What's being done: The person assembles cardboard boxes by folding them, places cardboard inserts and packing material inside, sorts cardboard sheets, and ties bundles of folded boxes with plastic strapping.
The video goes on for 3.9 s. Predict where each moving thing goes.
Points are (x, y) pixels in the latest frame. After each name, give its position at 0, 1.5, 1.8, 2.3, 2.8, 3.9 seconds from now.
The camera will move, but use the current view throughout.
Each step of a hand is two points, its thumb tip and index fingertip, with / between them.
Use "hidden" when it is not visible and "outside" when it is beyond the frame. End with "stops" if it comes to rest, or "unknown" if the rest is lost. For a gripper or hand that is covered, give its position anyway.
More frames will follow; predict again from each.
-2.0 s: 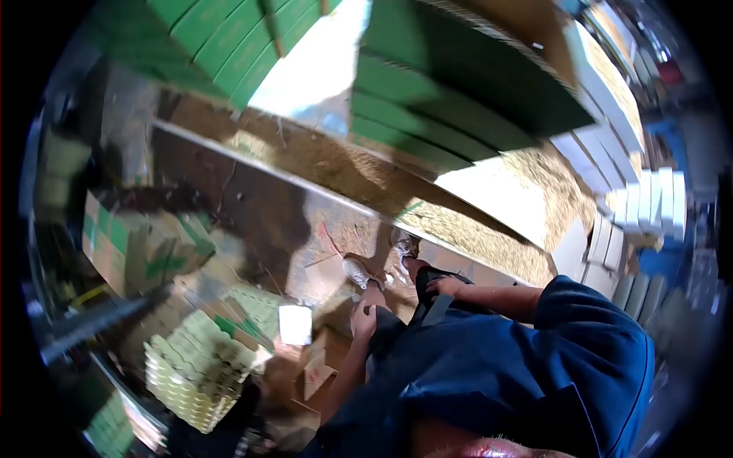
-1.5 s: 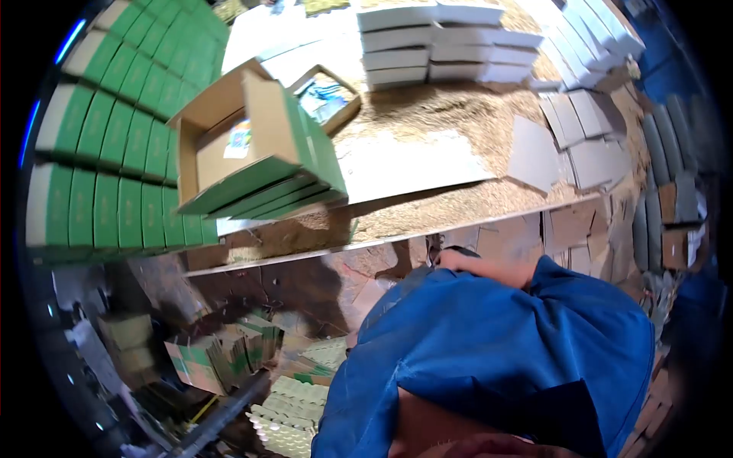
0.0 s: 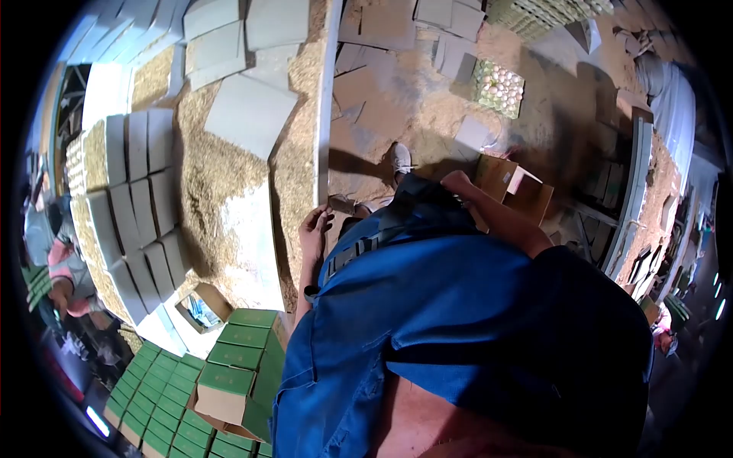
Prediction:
left hand: (324, 213)/(326, 206) (359, 87)/(346, 77) (355, 92)/(347, 76) (362, 89)/(355, 86) (372, 86)/(368, 85) (352, 69)/(348, 68)
right hand: (446, 189)/(449, 188) (392, 110)/(392, 93) (393, 112)/(386, 102) (384, 125)/(389, 113) (388, 122)/(389, 122) (449, 61)/(453, 51)

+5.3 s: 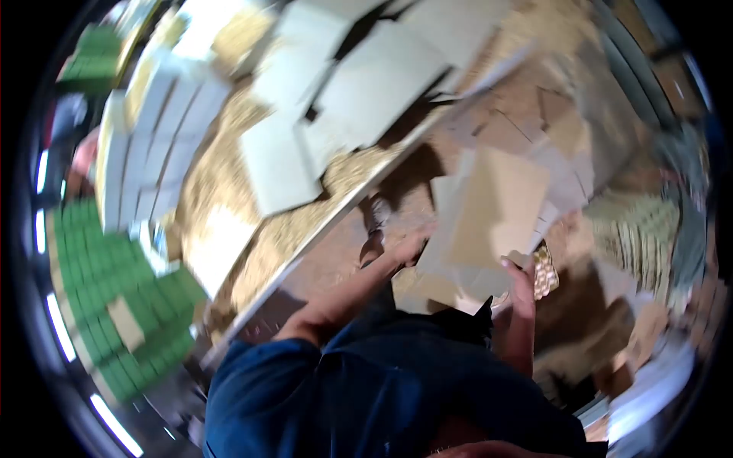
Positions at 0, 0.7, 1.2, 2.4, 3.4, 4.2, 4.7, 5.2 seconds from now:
bunch of tan and grey cardboard sheets: (487, 218) (341, 118) (300, 77) (304, 82) (270, 113) (240, 131) stops
square grey cardboard sheet: (278, 164) (278, 164) (283, 157) (301, 162) (326, 184) stops
large grey cardboard sheet: hidden hidden hidden outside outside (203, 99) (156, 172) (156, 172)
small grey cardboard sheet: hidden hidden hidden hidden hidden (381, 109) (367, 113) (327, 84)
left hand: (436, 234)/(447, 227) (237, 199)/(244, 176) (268, 187)/(235, 171) (275, 124)/(254, 142) (263, 136)/(244, 149) (256, 217)/(245, 220) (222, 229)/(207, 231) (179, 229)/(175, 239)
right hand: (503, 261)/(514, 244) (368, 123)/(389, 91) (314, 63)/(339, 23) outside outside (344, 43)/(365, 32) (346, 75)/(373, 48) (378, 52)/(385, 52)

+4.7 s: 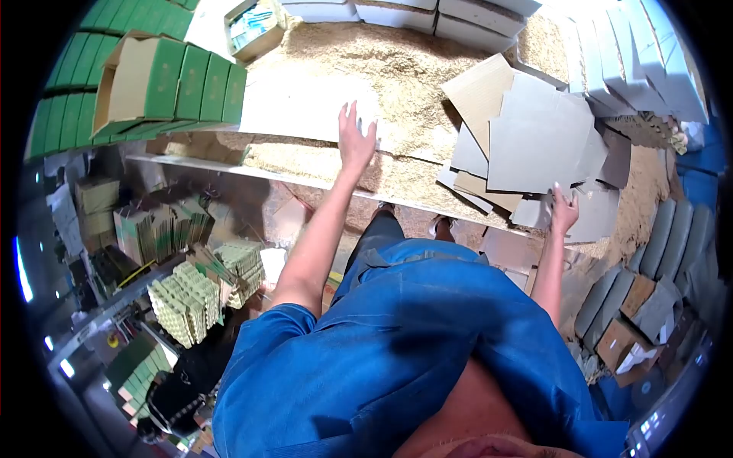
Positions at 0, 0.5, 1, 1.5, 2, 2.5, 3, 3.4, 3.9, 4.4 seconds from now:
bunch of tan and grey cardboard sheets: (475, 105) (475, 105) (475, 105) (475, 105) (475, 105) (475, 105) (475, 105) (475, 105) (480, 90) (481, 93)
small grey cardboard sheet: (536, 213) (542, 169) (555, 163) (470, 101) (470, 101) hidden hidden hidden hidden hidden
pile of rice husks: (389, 80) (389, 80) (385, 76) (393, 83) (401, 89) (420, 120) (416, 133) stops
left hand: (373, 123)/(353, 102) (297, 45)/(275, 43) (314, 37)/(302, 30) (335, 43)/(332, 33) (369, 45)/(371, 32) (407, 82)/(420, 67) (430, 69)/(439, 51) (465, 71)/(474, 61) (470, 78)/(480, 74) (475, 86)/(485, 77)
right hand: (554, 187)/(571, 190) (572, 199)/(570, 200) (595, 156)/(598, 154) (436, 156)/(453, 135) (483, 130)/(512, 117) (483, 135)/(516, 125) stops

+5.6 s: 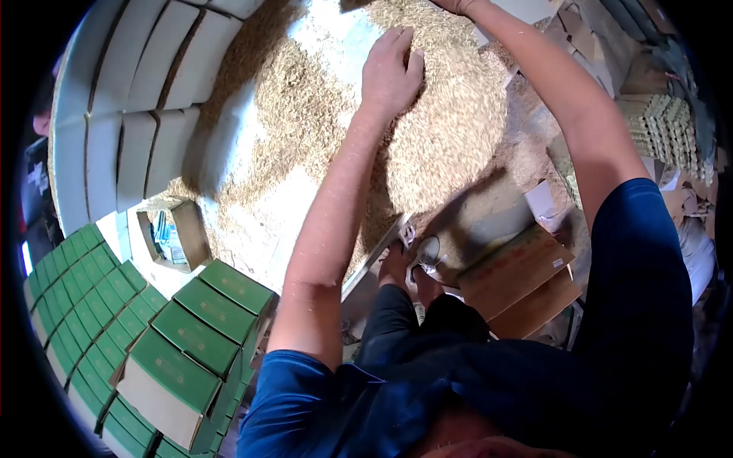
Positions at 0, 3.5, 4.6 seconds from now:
pile of rice husks: (441, 126) (311, 101) (303, 94)
left hand: (419, 51)/(408, 28) (460, 95)/(456, 68) (424, 42)/(414, 18)
right hand: outside outside (436, 22)/outside

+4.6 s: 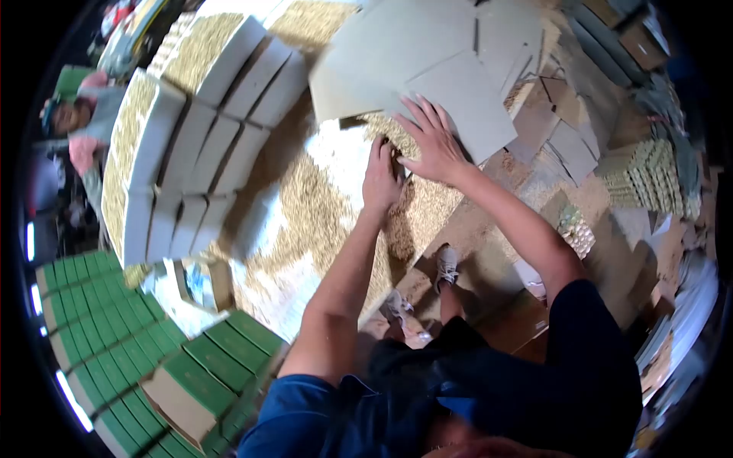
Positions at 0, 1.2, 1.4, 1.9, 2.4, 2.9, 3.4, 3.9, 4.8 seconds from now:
bunch of tan and grey cardboard sheets: (361, 74) (361, 74) (361, 74) (361, 74) (361, 74) (361, 74) (361, 74) (361, 74) (332, 73)
small grey cardboard sheet: (464, 105) (464, 105) (464, 105) (464, 105) (464, 105) (464, 105) (464, 105) (422, 134) (413, 102)
pile of rice husks: (315, 206) (315, 220) (315, 216) (323, 243) (363, 277) (387, 307) (373, 287) hidden hidden
left hand: (400, 166)/(392, 147) (264, 199)/(255, 193) (261, 188)/(253, 179) (280, 224)/(283, 208) (332, 268)/(328, 250) (379, 297)/(372, 279) (418, 287)/(424, 269) (390, 177)/(361, 165) (369, 124)/(365, 116)
right hand: (404, 156)/(396, 114) (269, 148)/(270, 128) (268, 158)/(265, 145) (294, 203)/(288, 199) (334, 242)/(334, 233) (380, 273)/(375, 266) (458, 259)/(453, 247) (481, 240)/(488, 220) (462, 111)/(468, 104)

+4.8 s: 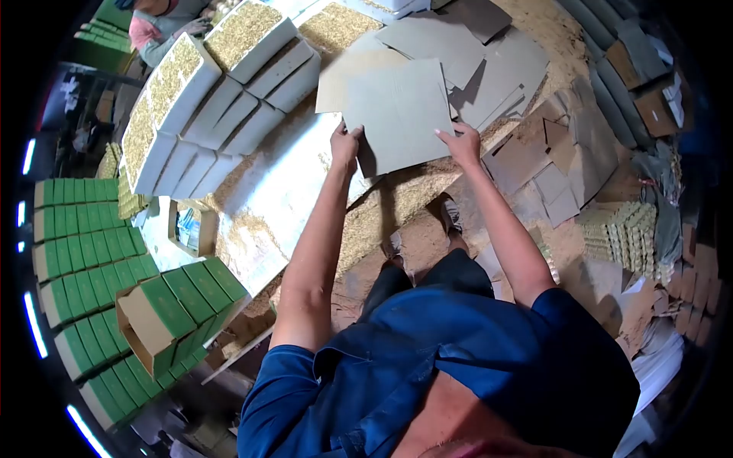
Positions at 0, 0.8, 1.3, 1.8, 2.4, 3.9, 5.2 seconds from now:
bunch of tan and grey cardboard sheets: (344, 78) (377, 83) (382, 92) (387, 94) (392, 117) (410, 127) (386, 139)
small grey cardboard sheet: (401, 117) (410, 88) (408, 90) (410, 94) (418, 119) (434, 127) hidden
creased grey cardboard sheet: (435, 44) (455, 30) (429, 45) (442, 37) (398, 50) (392, 72) (394, 90)
left hand: (362, 126)/(360, 119) (364, 93)/(339, 95) (358, 93)/(348, 103) (359, 96)/(332, 101) (358, 97)/(333, 103) (360, 108)/(343, 104) (400, 345)/(397, 340)
right hand: (441, 133)/(449, 128) (478, 44)/(490, 58) (458, 53)/(463, 42) (464, 48)/(463, 48) (428, 50)/(427, 31) (457, 140)/(457, 147) (321, 193)/(312, 170)

